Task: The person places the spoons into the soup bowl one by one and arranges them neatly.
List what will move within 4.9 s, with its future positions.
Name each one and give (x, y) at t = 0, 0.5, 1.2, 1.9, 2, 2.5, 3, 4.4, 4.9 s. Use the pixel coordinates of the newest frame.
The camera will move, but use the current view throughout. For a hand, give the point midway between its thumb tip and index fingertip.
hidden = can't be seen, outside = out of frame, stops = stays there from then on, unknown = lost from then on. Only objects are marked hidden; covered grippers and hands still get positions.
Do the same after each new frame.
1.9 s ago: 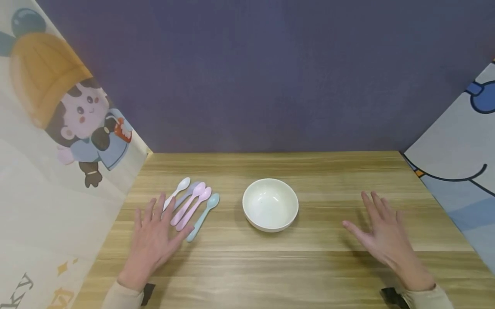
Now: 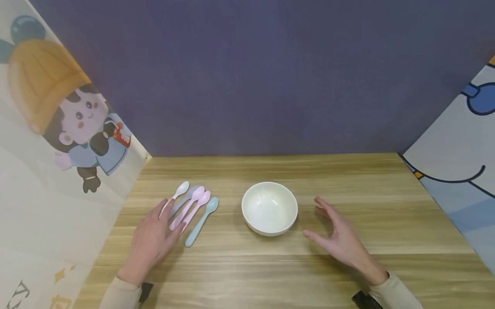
left hand: (177, 213) (171, 209) (165, 206) (166, 201) (167, 201) (166, 200) (167, 200) (170, 206) (167, 207)
right hand: (314, 216) (304, 218) (296, 218) (291, 216) stops

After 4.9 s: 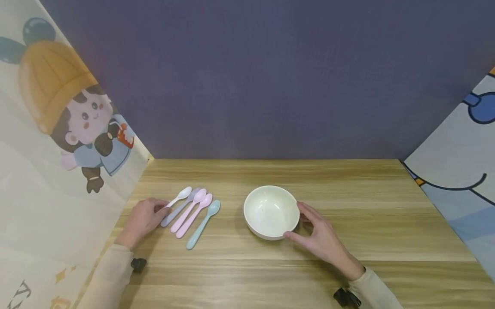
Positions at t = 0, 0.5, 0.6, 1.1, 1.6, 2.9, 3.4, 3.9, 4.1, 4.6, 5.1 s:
white plastic spoon: (172, 203) (177, 202) (177, 202) (184, 202) (189, 203) (214, 207) (227, 210) (238, 212) (243, 213) (251, 213) (255, 214)
left hand: (169, 208) (173, 207) (174, 206) (179, 208) (185, 209) (208, 212) (221, 216) (236, 218) (240, 218) (248, 221) (251, 222)

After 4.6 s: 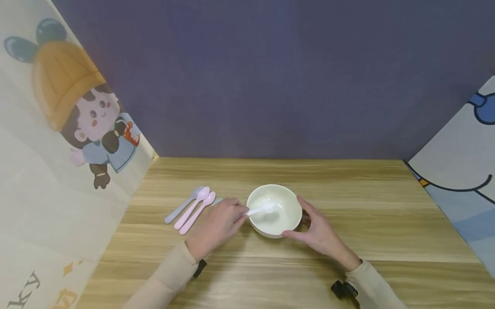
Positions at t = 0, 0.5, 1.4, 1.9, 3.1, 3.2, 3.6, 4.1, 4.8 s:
white plastic spoon: (253, 211) (258, 212) (263, 212) (261, 213) (266, 216) stops
left hand: (250, 219) (254, 219) (262, 216) (261, 215) (254, 212) (252, 212) (244, 210) (234, 206) (224, 205)

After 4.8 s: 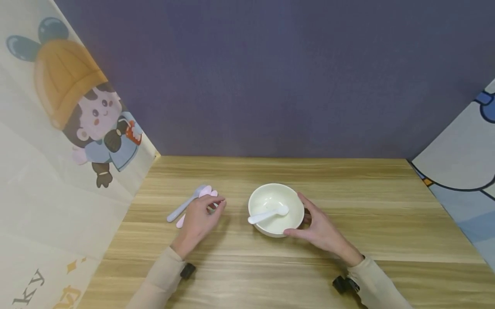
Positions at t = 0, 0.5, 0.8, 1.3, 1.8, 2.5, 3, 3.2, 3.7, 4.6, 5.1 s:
left hand: (226, 204) (220, 202) (214, 201) (207, 199) (201, 198) (191, 197) (188, 199) (188, 201) (188, 203) (186, 203) (184, 203)

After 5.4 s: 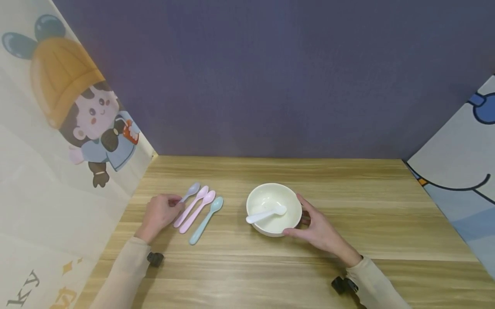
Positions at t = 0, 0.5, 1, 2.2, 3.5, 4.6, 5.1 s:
lavender plastic spoon: (182, 201) (185, 201) (189, 200) (201, 203) (211, 204) (221, 204) (226, 203)
left hand: (182, 203) (186, 202) (189, 202) (203, 205) (211, 207) (220, 208) (225, 208)

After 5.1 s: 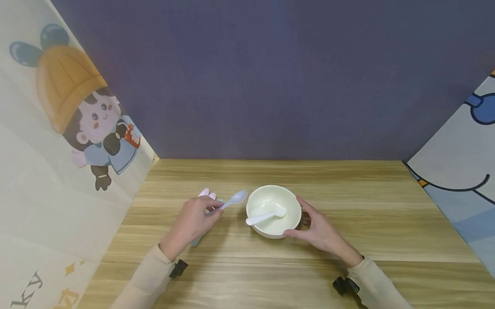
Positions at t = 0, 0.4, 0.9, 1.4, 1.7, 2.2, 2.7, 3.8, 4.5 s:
lavender plastic spoon: (226, 205) (229, 206) (233, 205) (239, 205) (242, 205) (248, 206) (252, 206) (259, 208) (262, 211)
left hand: (225, 210) (228, 210) (232, 209) (238, 209) (242, 209) (249, 210) (252, 210) (260, 212) (263, 213)

